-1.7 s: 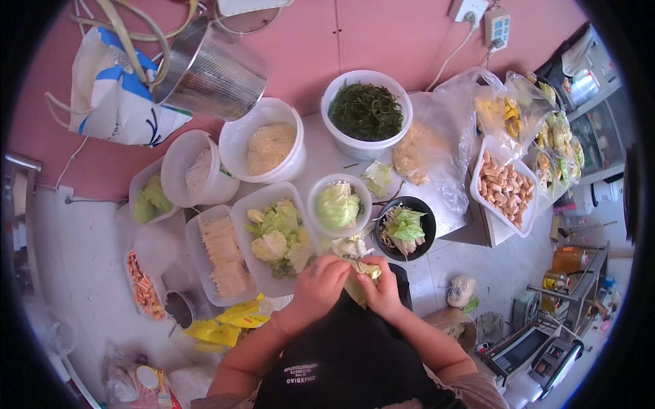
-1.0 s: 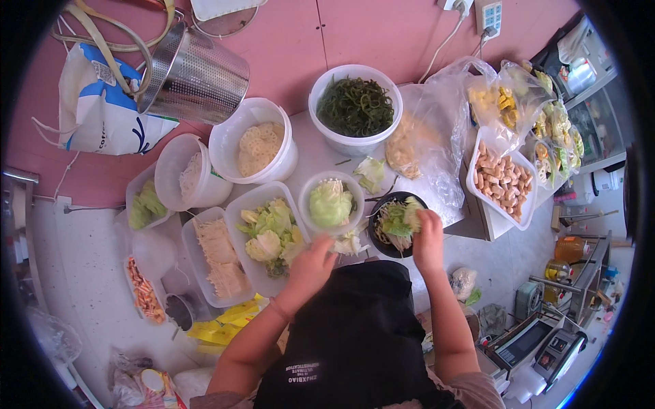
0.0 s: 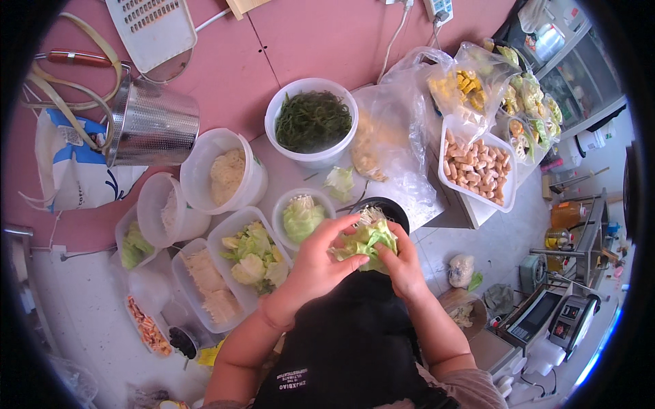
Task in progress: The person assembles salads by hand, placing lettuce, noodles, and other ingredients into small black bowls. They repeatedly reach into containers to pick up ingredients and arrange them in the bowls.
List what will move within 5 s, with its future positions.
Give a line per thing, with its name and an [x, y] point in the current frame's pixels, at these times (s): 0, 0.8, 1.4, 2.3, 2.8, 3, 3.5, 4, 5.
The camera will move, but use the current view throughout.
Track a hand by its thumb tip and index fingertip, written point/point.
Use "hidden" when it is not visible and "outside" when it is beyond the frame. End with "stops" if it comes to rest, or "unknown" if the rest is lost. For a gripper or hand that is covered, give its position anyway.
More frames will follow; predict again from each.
pale cupped lettuce leaf: [368, 241] [350, 281] [378, 223] [386, 227] [345, 244] [328, 245] [336, 258] [326, 265] [269, 231]
bright green lettuce leaf: [362, 249] [343, 291] [376, 227] stops
left hand: [360, 254]/[361, 225] [321, 269]/[317, 267] [310, 253]/[305, 234] [334, 250]/[321, 220] [336, 253]/[322, 236] [342, 263]/[321, 237] [327, 264]/[325, 261] [324, 272]/[319, 270] [253, 234]/[255, 219]
right hand: [375, 246]/[377, 224] [354, 281]/[357, 264] [385, 245]/[392, 221] [398, 234]/[392, 219] [358, 259]/[362, 247] [345, 271]/[354, 248] [352, 255]/[348, 242] [335, 268]/[340, 242] [423, 228]/[419, 207]

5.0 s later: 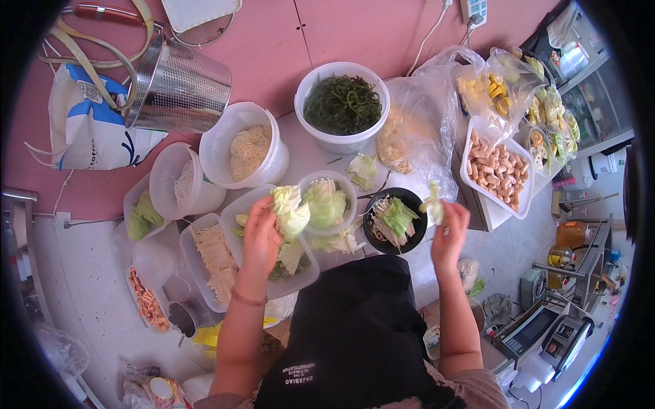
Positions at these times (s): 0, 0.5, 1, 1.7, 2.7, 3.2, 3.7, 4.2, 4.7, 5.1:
pale cupped lettuce leaf: [290, 211] [316, 196] [330, 204] [323, 199] [334, 196] [314, 204] [278, 222] stops
bright green lettuce leaf: [399, 218] [399, 218] [414, 208] [386, 221] [391, 212] stops
yellowish round lettuce piece: [259, 249] [259, 249] [259, 249] [259, 249] [259, 249] [259, 249] [247, 236] [235, 223] [213, 244] [229, 257]
small pale lettuce piece: hidden hidden hidden hidden hidden [289, 252] [286, 235] [282, 216] [291, 232] [254, 241]
left hand: [272, 213]/[276, 197] [304, 186]/[311, 179] [322, 220]/[321, 195] [365, 239]/[365, 217] [326, 214]/[325, 191] [337, 234]/[331, 208] [269, 256]/[268, 228] [246, 237]/[237, 214] [209, 255]/[214, 231] [220, 270]/[231, 239]
right hand: [440, 224]/[440, 203] [387, 232]/[395, 196] [410, 209]/[416, 200] [386, 225]/[383, 217] [402, 224]/[397, 203] [397, 232]/[397, 208] [292, 248]/[280, 239] [294, 203]/[288, 198] [290, 211]/[288, 206] [272, 246]/[265, 232]

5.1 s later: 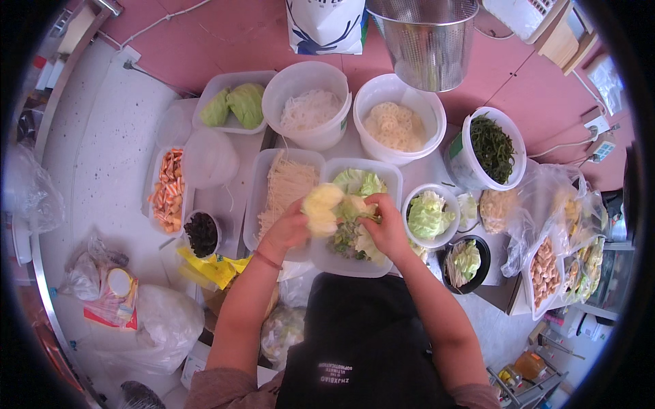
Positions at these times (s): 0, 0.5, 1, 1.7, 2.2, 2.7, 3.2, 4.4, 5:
yellowish round lettuce piece: [322, 208] [276, 183] [282, 183] stops
large green lettuce leaf: [357, 184] [357, 184] [357, 184] [351, 191] [354, 194] [354, 194] [354, 194] [354, 194] [329, 190]
small pale lettuce piece: [360, 209] [367, 233] [367, 233] [367, 233] [367, 233] [367, 233] hidden hidden hidden
dark green leafy sprig: [365, 251] [365, 251] [365, 251] [365, 251] [360, 250] [355, 248] [387, 239] [447, 220] [447, 220]
left hand: [307, 216]/[328, 191] [284, 199]/[275, 176] [354, 218]/[373, 186] [340, 185]/[348, 173] [335, 240]/[338, 234] [342, 221]/[340, 218] [350, 227]/[347, 223] [362, 223]/[376, 213] [326, 182]/[322, 167]
right hand: [362, 222]/[367, 206] [378, 222]/[387, 210] [373, 258]/[377, 242] [386, 223]/[394, 203] [362, 258]/[360, 255] [363, 252]/[358, 247] [421, 228]/[389, 214] [361, 267]/[364, 245] [379, 214]/[377, 210]

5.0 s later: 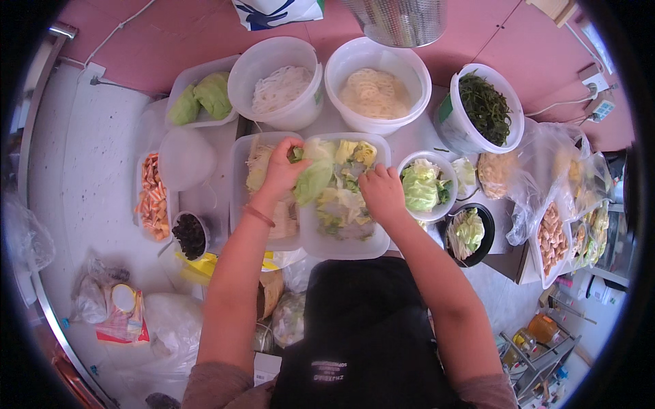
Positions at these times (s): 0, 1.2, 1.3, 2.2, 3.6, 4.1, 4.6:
clear rectangular tub of lettuce: [345, 196] [345, 196] [345, 196] [345, 196] [345, 196] [345, 196] [358, 239]
large green lettuce leaf: [313, 171] [319, 176] [319, 176] [341, 176] [330, 165] [301, 158] [349, 247]
green leafy sprig: hidden [349, 164] [346, 163] [381, 234] [472, 239] [464, 235] [464, 235]
left hand: [309, 163]/[302, 148] [312, 176]/[300, 161] [314, 176]/[302, 160] [337, 227]/[338, 218] [323, 192]/[326, 171] [299, 172]/[290, 155] [299, 225]/[293, 194]
right hand: [370, 190]/[367, 186] [358, 174]/[359, 168] [352, 174]/[352, 168] [428, 223]/[399, 209] [476, 245]/[485, 232] [377, 258]/[376, 251] [365, 295]/[364, 284]

